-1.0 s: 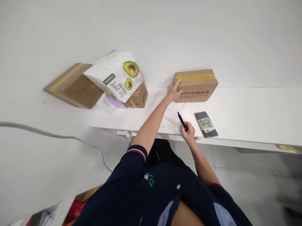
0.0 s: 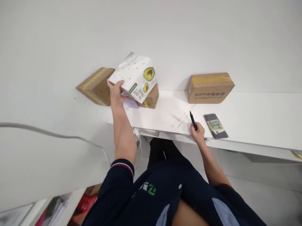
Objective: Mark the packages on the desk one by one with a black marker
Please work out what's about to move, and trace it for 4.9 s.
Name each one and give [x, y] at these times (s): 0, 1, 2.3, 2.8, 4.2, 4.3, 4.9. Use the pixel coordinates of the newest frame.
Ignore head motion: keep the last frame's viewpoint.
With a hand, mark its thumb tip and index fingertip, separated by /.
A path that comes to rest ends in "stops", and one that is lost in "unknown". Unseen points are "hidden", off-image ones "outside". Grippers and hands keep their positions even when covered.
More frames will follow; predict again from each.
white avocado-print box: [134, 77] [170, 115] [171, 114] [171, 113] [173, 111] stops
black marker: [193, 121] [194, 118] [194, 121] [195, 121] [189, 131] stops
left hand: [123, 80]/[108, 78] [152, 126]/[146, 118] [149, 126]/[147, 119] [164, 124]/[161, 119] [169, 131]/[167, 121] [169, 132]/[167, 122] [170, 133]/[169, 123]

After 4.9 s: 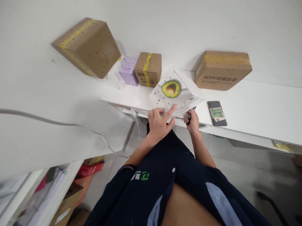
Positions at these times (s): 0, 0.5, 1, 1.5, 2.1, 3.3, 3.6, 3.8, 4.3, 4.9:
white avocado-print box: [176, 94] [175, 95] [174, 91] [182, 87] [185, 87] [172, 86] stops
black marker: [190, 116] [192, 115] [191, 113] [197, 103] [204, 97] [191, 63] [191, 60] [189, 59] stops
left hand: [173, 117]/[173, 106] [169, 117]/[169, 110] [169, 118]/[169, 103] [173, 113]/[175, 103] [175, 97]/[172, 86] [171, 99]/[165, 89] stops
right hand: [190, 108]/[191, 113] [190, 108]/[191, 113] [189, 106]/[190, 111] [190, 103]/[191, 107] [196, 101]/[191, 104] [186, 64]/[179, 67] [176, 69]/[178, 72] [176, 69]/[179, 78] [178, 71]/[177, 80] [177, 71]/[178, 81]

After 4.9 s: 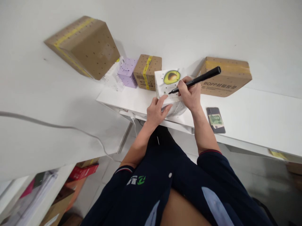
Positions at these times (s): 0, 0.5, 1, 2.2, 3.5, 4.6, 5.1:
black marker: [194, 82] [206, 84] [204, 110] [191, 114] stops
smartphone with banknote in its case: [216, 120] [216, 120] [216, 120] [214, 117] [178, 134] [171, 118] [171, 116]
right hand: [178, 79]/[179, 89] [185, 75]/[181, 85] [199, 100]/[197, 96] [208, 121]/[222, 116] [188, 125]/[167, 126] [180, 107]/[162, 106] [180, 107]/[161, 107]

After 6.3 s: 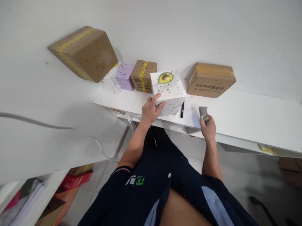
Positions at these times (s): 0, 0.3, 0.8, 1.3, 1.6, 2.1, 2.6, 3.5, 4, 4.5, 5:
white avocado-print box: [168, 92] [168, 91] [170, 84] [183, 73] [189, 71] stops
small brown box with yellow tape and shipping label: [143, 76] [143, 76] [143, 76] [143, 76] [143, 76] [146, 77] [155, 98] [157, 99] [161, 97] [160, 94] [161, 94]
black marker: [182, 109] [182, 109] [185, 101] [182, 106] stops
left hand: [165, 103]/[159, 94] [164, 106]/[159, 94] [165, 94]/[162, 82] [178, 80]/[176, 68] [182, 79]/[183, 62] [155, 81]/[146, 69] [166, 107]/[156, 94] [153, 117]/[147, 106] [155, 112]/[146, 100] [156, 112]/[149, 100] [155, 112]/[149, 102]
right hand: [201, 119]/[206, 116] [199, 119]/[206, 114] [181, 110]/[180, 106] [181, 117]/[177, 115] [182, 117]/[178, 114] [182, 116]/[179, 114] [184, 114]/[181, 111] [175, 114]/[173, 109] [173, 111]/[173, 102] [166, 111]/[169, 103] [168, 111]/[171, 103]

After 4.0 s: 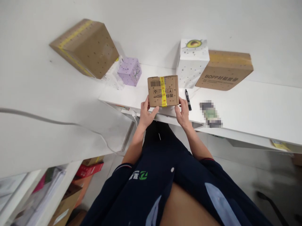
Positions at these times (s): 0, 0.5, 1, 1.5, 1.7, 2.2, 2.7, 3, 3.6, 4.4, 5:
left hand: [158, 107]/[148, 94] [159, 106]/[152, 94] [158, 107]/[152, 96] [159, 109]/[149, 95] [160, 108]/[151, 96] [160, 109]/[152, 97] [165, 111]/[160, 99] [163, 109]/[155, 97] [167, 111]/[165, 103] [157, 104]/[153, 97] [159, 105]/[156, 100]
right hand: [176, 105]/[177, 95] [170, 106]/[173, 97] [171, 106]/[174, 97] [173, 105]/[176, 94] [170, 108]/[173, 97] [170, 107]/[173, 99] [169, 107]/[169, 104] [169, 107]/[169, 104] [170, 102]/[169, 103] [181, 99]/[174, 98] [189, 102]/[188, 96]

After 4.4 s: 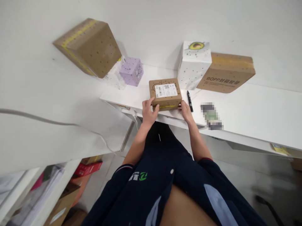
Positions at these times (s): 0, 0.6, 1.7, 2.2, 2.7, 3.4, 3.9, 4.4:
black marker: [190, 101] [189, 98] [166, 85] [170, 86] [169, 84] [169, 84] [174, 85] hidden
right hand: [182, 101]/[175, 100] [190, 104]/[189, 98] [158, 86]/[162, 85] [159, 87]/[161, 89] [158, 85]/[161, 91] [157, 86]/[161, 92] [164, 84]/[164, 89] unknown

